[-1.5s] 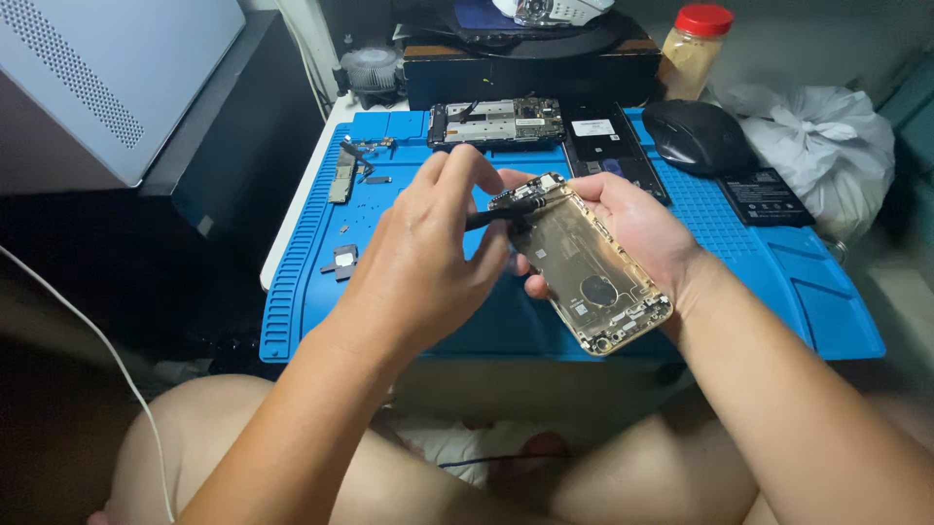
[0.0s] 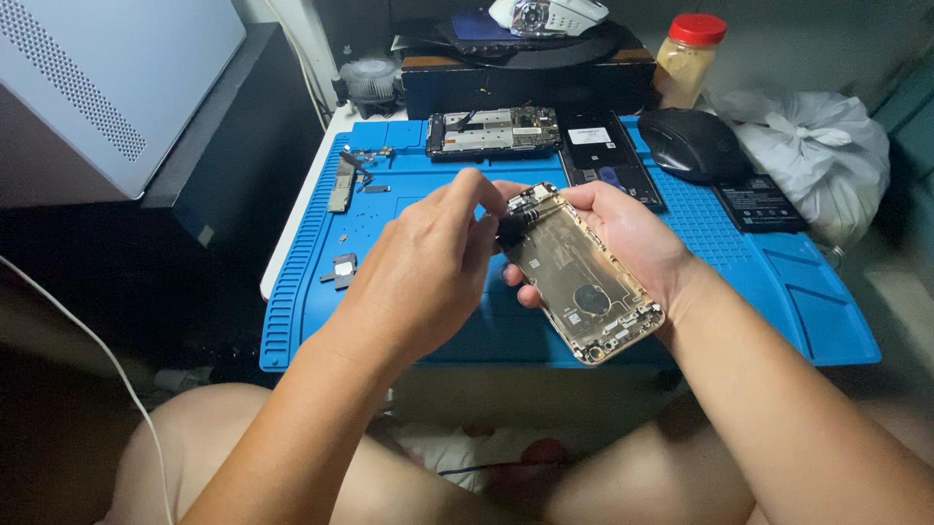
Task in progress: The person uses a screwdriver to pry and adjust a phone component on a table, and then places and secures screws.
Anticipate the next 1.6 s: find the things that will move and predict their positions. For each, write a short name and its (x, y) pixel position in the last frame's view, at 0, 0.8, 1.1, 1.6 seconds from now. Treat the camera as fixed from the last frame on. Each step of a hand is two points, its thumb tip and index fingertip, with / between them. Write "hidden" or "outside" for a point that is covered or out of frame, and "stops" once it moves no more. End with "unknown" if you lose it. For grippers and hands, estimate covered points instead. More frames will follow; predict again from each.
black precision screwdriver: (514, 226) (516, 221) (518, 217) (445, 224)
left hand: (487, 227)/(489, 217) (495, 228)/(494, 212) (498, 229)/(496, 213) (425, 251)/(453, 210)
right hand: (554, 203)/(490, 191) (555, 201)/(490, 190) (555, 201)/(496, 211) (552, 196)/(484, 197)

